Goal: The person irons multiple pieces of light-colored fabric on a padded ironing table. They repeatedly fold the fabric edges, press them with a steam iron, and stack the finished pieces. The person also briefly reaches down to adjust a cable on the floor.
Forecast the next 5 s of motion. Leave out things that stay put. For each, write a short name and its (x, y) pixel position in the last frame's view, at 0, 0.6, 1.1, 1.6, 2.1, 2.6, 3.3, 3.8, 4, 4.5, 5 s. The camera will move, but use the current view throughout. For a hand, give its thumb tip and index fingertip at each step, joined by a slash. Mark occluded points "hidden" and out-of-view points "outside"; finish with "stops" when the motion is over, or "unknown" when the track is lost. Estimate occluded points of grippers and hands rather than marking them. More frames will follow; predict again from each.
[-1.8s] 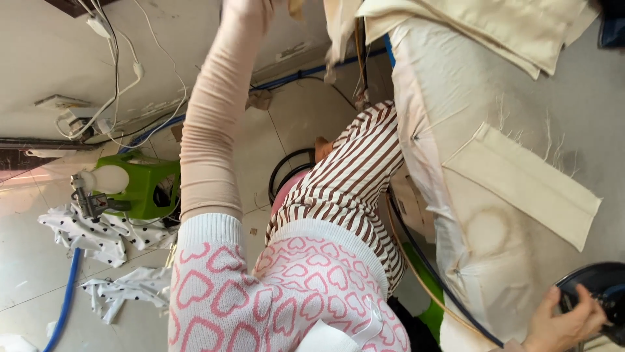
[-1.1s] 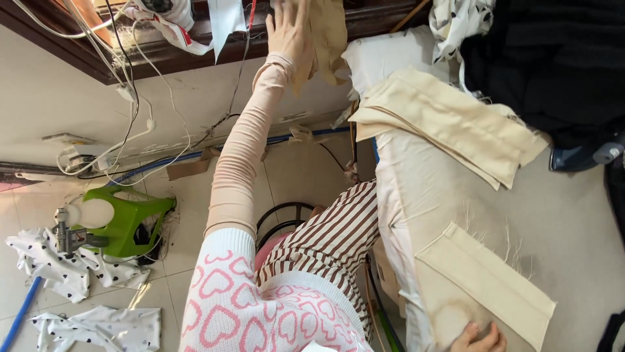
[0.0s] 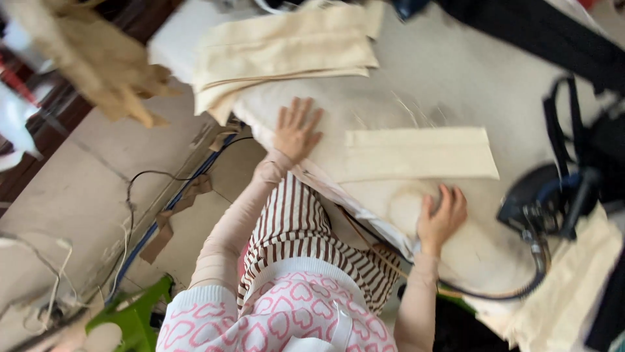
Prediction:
cream fabric strip: (420, 154) (420, 154) (423, 156) (442, 167) (406, 235) (401, 201) (392, 204) (425, 191) (422, 189) (425, 189) (400, 198)
left hand: (322, 134)/(322, 110) (349, 163)/(343, 133) (349, 163)/(344, 155) (388, 221)/(398, 210) (430, 229)/(447, 205) (379, 185)/(376, 174) (373, 189)/(368, 174) (383, 197)/(378, 193) (388, 187)/(380, 185) (386, 183)/(382, 183) (421, 209)/(429, 208)
right hand: (428, 196)/(443, 186) (429, 202)/(439, 193) (431, 201)/(438, 193) (417, 183)/(407, 183) (450, 241)/(453, 247) (448, 217)/(456, 218) (432, 219)/(446, 219) (415, 201)/(430, 178) (420, 190)/(434, 171) (418, 185)/(425, 174) (411, 207)/(421, 169)

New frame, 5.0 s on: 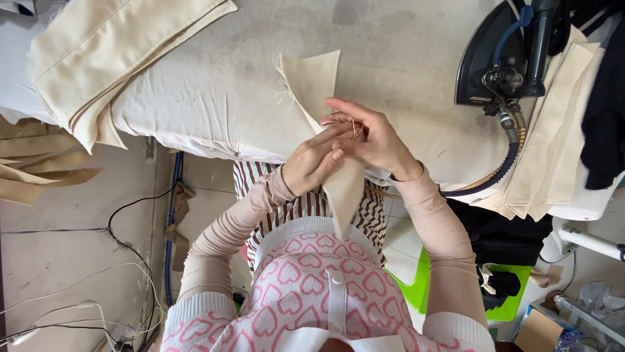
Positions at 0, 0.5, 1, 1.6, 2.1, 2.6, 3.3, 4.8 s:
cream fabric strip: (330, 137) (350, 141) (342, 135) (340, 111) (325, 87) (336, 93) (336, 93) (318, 97)
left hand: (340, 149)/(353, 140) (341, 141)/(335, 126) (322, 129)/(310, 126) (289, 110)/(277, 101) (273, 72)/(273, 62) (261, 71)/(262, 74) (280, 73)/(271, 80) (340, 104)/(348, 87)
right hand: (330, 150)/(325, 101) (360, 130)/(361, 96) (381, 135)/(393, 132) (390, 116)/(400, 106) (394, 80)/(402, 77) (409, 74)/(412, 78) (394, 70)/(399, 77) (400, 102)/(395, 94)

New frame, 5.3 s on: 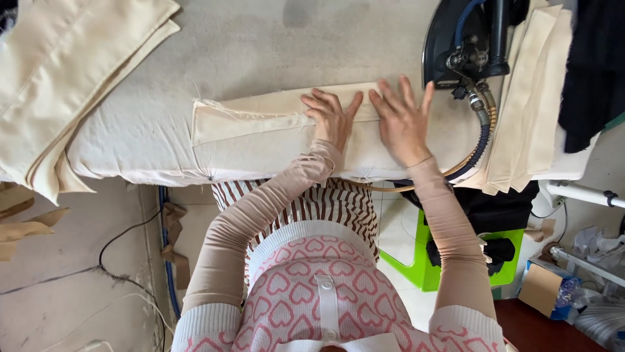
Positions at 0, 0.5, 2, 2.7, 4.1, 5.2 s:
black steam iron: (465, 43) (459, 48) (324, 104) (239, 110) (437, 49) (437, 41)
cream fabric strip: (291, 112) (293, 113) (259, 116) (293, 122) (293, 122) (547, 102)
left hand: (337, 109)/(363, 89) (341, 110)/(360, 90) (211, 111)/(210, 117) (140, 153)/(157, 146) (202, 119)/(186, 103) (181, 117)/(174, 101)
right hand: (387, 104)/(377, 88) (482, 8)/(484, 28) (320, 109)/(348, 96) (218, 127)/(256, 111) (450, 14)/(471, 29) (557, 87)/(600, 64)

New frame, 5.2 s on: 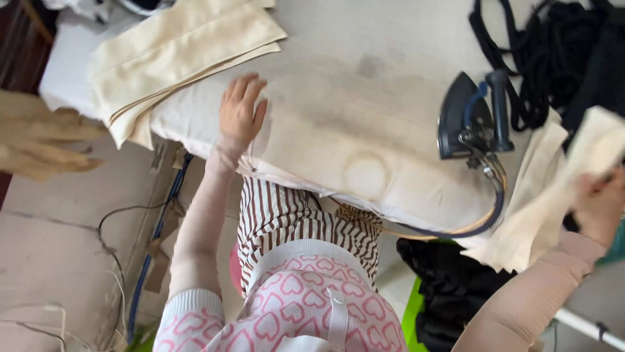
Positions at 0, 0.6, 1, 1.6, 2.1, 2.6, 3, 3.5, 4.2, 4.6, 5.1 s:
black steam iron: (471, 115) (477, 116) (473, 119) (487, 113) (431, 108) (423, 89) (471, 88) (346, 123) (387, 82) (477, 94) (347, 142)
cream fabric strip: (557, 191) (547, 181) stops
cream fabric strip: (181, 51) (188, 46) (233, 54) (395, 97) (373, 99) (348, 109) (374, 90) (384, 85) stops
left hand: (264, 96)/(265, 82) (241, 54)/(239, 52) (285, 48)/(288, 42) (357, 127)/(360, 102) (325, 153)/(326, 135) (324, 147)/(325, 136) (324, 150)/(324, 138) (254, 148)/(269, 149) (252, 135)/(264, 144) stops
right hand: (568, 176)/(605, 166) (499, 107)/(509, 117) (502, 99)/(505, 100) (518, 111)/(515, 110) (444, 100)/(459, 109) (432, 61)/(451, 74) (489, 62)/(499, 78) (335, 129)/(363, 121) (386, 61)/(416, 71) (497, 61)/(506, 81) (340, 155)/(365, 145)

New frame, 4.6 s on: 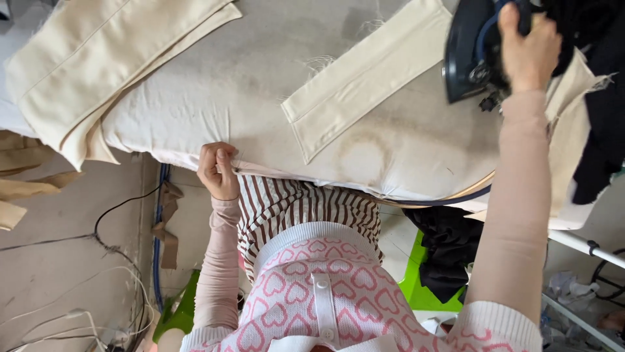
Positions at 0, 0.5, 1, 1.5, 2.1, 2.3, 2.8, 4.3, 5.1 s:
black steam iron: (480, 47) (330, 134) (338, 132) (505, 93) (515, 102) stops
cream fabric strip: (369, 80) (369, 80) (369, 80) (387, 105) (399, 90) (396, 89) (400, 90) (354, 117) (355, 104)
left hand: (219, 150)/(233, 153) (214, 150)/(232, 153) (227, 151)/(242, 154) (306, 128)/(286, 105) (329, 146)/(333, 132) (328, 145)/(328, 127) (326, 140)/(324, 128) (306, 91)/(313, 67) (322, 74)/(332, 76)
right hand: (508, 6)/(517, 29) (322, 161)/(351, 141) (326, 152)/(354, 132) (539, 65)/(558, 72) (368, 91)/(365, 103) (360, 92)/(358, 99) (351, 95)/(359, 107) (396, 106)/(397, 84) (410, 97)/(412, 95)

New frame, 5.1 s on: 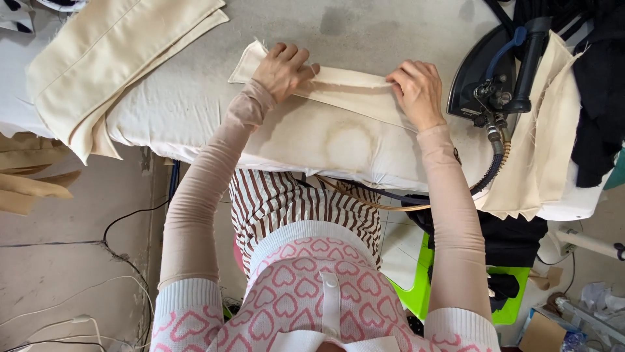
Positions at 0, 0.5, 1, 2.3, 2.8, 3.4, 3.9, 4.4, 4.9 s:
black steam iron: (490, 76) (490, 76) (490, 76) (490, 76) (490, 76) (436, 95) (391, 99) (374, 94) (364, 90)
cream fabric strip: (332, 86) (331, 87) (335, 89) (324, 87) (325, 89) (321, 86) (323, 88) (310, 82) (300, 79)
left hand: (304, 66)/(313, 66) (321, 69)/(330, 68) (315, 80)/(317, 81) (369, 118)/(383, 85) (379, 134)/(388, 89) (376, 133)/(390, 88) (327, 95)/(334, 88) (263, 49)/(262, 56) (250, 58)/(254, 58)
right hand: (389, 82)/(389, 79) (393, 94)/(390, 95) (407, 92)/(399, 92) (402, 116)/(399, 93) (515, 55)/(536, 58) (446, 83)/(464, 105) (389, 88)/(414, 94) (374, 83)/(406, 89) (356, 90)/(385, 87)

